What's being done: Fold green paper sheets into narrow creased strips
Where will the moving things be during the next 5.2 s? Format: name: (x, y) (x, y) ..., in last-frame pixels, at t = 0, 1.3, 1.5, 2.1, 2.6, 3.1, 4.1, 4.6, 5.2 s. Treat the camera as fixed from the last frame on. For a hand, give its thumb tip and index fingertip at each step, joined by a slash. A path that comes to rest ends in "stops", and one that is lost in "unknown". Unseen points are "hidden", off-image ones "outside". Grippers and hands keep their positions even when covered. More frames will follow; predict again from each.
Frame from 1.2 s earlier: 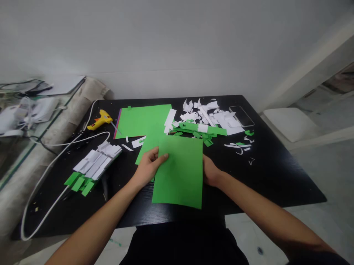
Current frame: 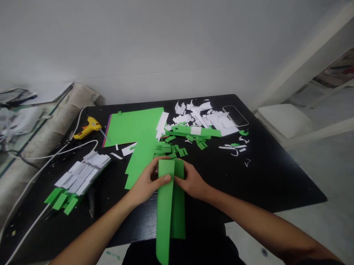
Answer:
green paper sheet: (170, 205) (156, 215) (155, 215) (153, 217) stops
left hand: (172, 175)/(170, 160) (172, 189)/(170, 177) (173, 190)/(169, 174) (168, 177)/(168, 169) (169, 173)/(167, 174) (170, 174)/(168, 176) stops
right hand: (166, 179)/(169, 169) (170, 186)/(169, 171) (170, 187)/(169, 172) (170, 182)/(169, 172) stops

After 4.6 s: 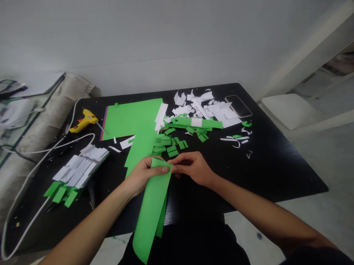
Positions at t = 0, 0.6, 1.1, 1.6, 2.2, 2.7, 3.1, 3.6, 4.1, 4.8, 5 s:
green paper sheet: (153, 208) (152, 209) (152, 208) (153, 208) (153, 207) (152, 208) (155, 208) (165, 206) (166, 206) (163, 209) (163, 210)
left hand: (170, 169)/(168, 168) (171, 169)/(168, 169) (171, 169)/(168, 170) (169, 168)/(167, 167) (169, 170)/(167, 168) (169, 170)/(166, 169) (168, 163)/(163, 162) (169, 163)/(167, 153) (168, 162)/(168, 159) stops
right hand: (170, 171)/(169, 163) (169, 173)/(168, 163) (169, 174)/(169, 164) (170, 172)/(170, 162) (170, 171)/(170, 164) (170, 172)/(169, 164) (170, 167)/(169, 160) (172, 162)/(173, 155) (171, 164)/(172, 158) (170, 166)/(170, 161) (169, 167)/(170, 161)

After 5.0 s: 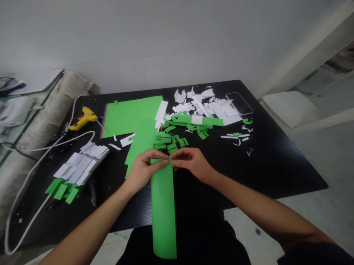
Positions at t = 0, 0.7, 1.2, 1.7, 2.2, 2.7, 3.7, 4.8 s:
green paper sheet: (163, 206) (158, 209) (159, 209) (160, 207) (162, 210) (162, 200) stops
left hand: (169, 160)/(168, 158) (169, 161)/(166, 159) (169, 161)/(166, 159) (169, 162)/(166, 159) (169, 161)/(166, 160) (162, 151)/(158, 149) (157, 149)/(156, 153) (172, 165)/(165, 171)
right hand: (170, 164)/(170, 159) (170, 163)/(169, 159) (170, 163)/(170, 160) (170, 163)/(170, 159) (168, 165)/(173, 168) (172, 157)/(177, 162) (173, 154)/(177, 159) (171, 161)/(175, 160)

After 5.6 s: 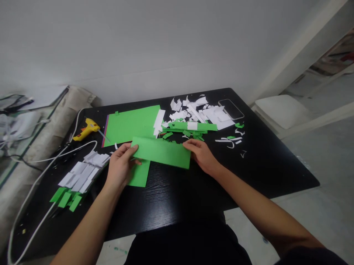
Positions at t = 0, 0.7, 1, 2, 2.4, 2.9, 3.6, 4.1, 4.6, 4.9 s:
green paper sheet: (161, 152) (182, 190) (185, 192) (189, 193) (188, 194) stops
left hand: (140, 147)/(138, 149) (166, 164)/(164, 157) (169, 168)/(168, 160) (168, 172)/(169, 162) (168, 172)/(169, 163) (168, 173)/(170, 163) (168, 174)/(170, 165) stops
right hand: (181, 146)/(184, 149) (169, 168)/(168, 165) (168, 166)/(170, 160) (169, 171)/(171, 162) (169, 170)/(170, 163) (169, 171)/(170, 164) stops

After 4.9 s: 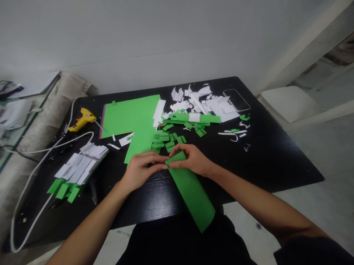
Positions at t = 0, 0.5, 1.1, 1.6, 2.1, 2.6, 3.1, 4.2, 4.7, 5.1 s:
left hand: (168, 167)/(169, 160) (167, 166)/(168, 162) (166, 161)/(168, 160) (164, 157)/(163, 164) (165, 158)/(164, 165) (164, 161)/(168, 156) (167, 164)/(169, 158) (168, 165)/(170, 159) (168, 165)/(170, 159) (163, 158)/(164, 159)
right hand: (169, 167)/(171, 157) (169, 167)/(170, 158) (168, 166)/(170, 157) (167, 166)/(170, 156) (168, 159)/(170, 154) (170, 158)/(171, 153) (168, 162)/(171, 156) stops

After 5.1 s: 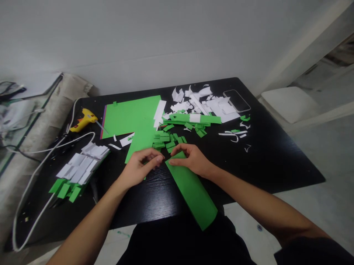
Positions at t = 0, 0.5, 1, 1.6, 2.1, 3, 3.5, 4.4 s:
green paper sheet: (191, 189) (186, 186) (186, 188) (182, 184) (183, 202) (171, 184) (172, 182) (166, 183)
left hand: (164, 159)/(165, 160) (161, 157)/(157, 165) (160, 158)/(158, 164) (155, 155)/(152, 162) (165, 159)/(163, 164) (164, 172)/(165, 177) (164, 172)/(167, 171) (163, 189)/(172, 174)
right hand: (168, 163)/(171, 156) (172, 153)/(173, 149) (173, 150)/(177, 151) (172, 156)/(175, 158) (167, 169)/(169, 171) (181, 172)/(182, 174) (186, 168)/(182, 169) (185, 185)/(172, 175)

